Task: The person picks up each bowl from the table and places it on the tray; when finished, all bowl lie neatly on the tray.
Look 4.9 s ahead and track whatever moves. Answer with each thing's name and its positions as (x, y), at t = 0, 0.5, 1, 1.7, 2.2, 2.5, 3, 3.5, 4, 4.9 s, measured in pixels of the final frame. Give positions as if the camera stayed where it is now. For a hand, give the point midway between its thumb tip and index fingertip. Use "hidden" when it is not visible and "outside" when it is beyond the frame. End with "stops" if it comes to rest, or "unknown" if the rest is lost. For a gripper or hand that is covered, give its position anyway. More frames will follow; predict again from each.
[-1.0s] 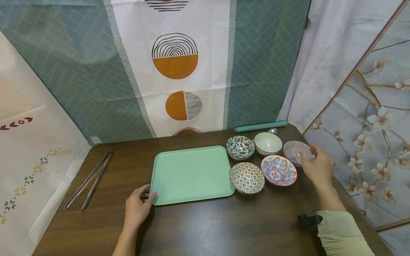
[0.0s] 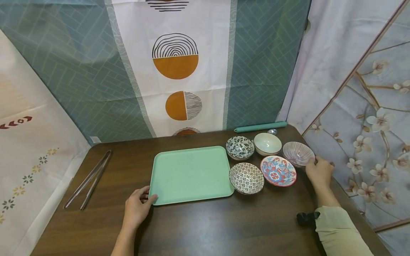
purple striped bowl: (299, 154) (303, 149) (287, 137) (236, 141) (218, 142) (204, 144) (185, 153) (174, 155) (162, 153) (162, 153)
right hand: (313, 159) (318, 153) (300, 139) (247, 138) (228, 139) (214, 141) (195, 147) (184, 151) (174, 158) (192, 147)

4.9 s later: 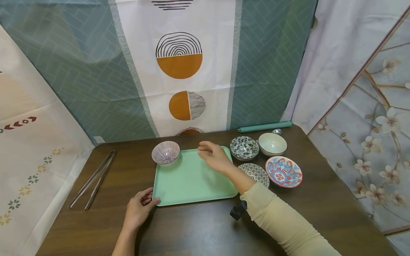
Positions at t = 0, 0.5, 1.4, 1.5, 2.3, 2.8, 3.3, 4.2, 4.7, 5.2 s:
red and blue floral bowl: (284, 172) (284, 172) (284, 172) (284, 172) (284, 172) (284, 172) (284, 172) (286, 170) (281, 160) (254, 155)
right hand: (196, 148) (215, 146) (248, 149) (253, 150) (287, 153) (295, 160) (296, 165) (297, 164) (293, 155) (265, 148)

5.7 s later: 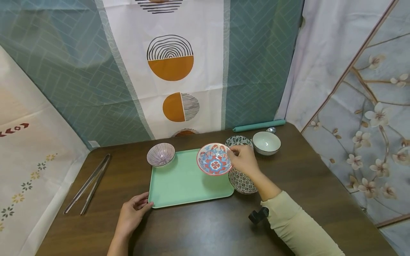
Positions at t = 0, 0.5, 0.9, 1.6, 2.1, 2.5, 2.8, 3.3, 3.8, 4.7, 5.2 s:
red and blue floral bowl: (215, 159) (197, 167) (176, 180) (161, 190) stops
right hand: (225, 151) (208, 160) (188, 172) (173, 180) (182, 170) (194, 159) (202, 152) (224, 139) (252, 133) (279, 139) (279, 143)

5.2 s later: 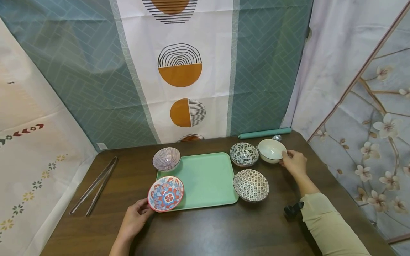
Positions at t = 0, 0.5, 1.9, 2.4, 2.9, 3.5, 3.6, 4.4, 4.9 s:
white bowl with dark rim: (272, 151) (273, 152) (211, 154) (201, 162) (196, 169) stops
right hand: (284, 151) (287, 152) (223, 148) (212, 157) (206, 164) (209, 153) (212, 150) (244, 137) (254, 146)

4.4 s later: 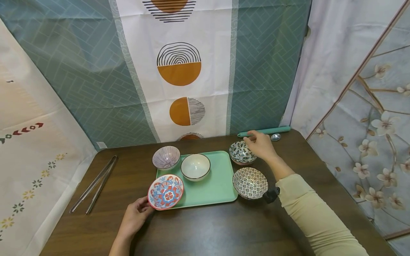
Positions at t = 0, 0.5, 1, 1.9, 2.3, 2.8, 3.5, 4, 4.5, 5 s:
dark leaf-patterned bowl: (242, 153) (242, 153) (243, 152) (236, 142) (225, 147) (221, 152) stops
right hand: (244, 136) (254, 144) (252, 149) (247, 141) (236, 142) (231, 145) (240, 149) (249, 160) (253, 175) (255, 173)

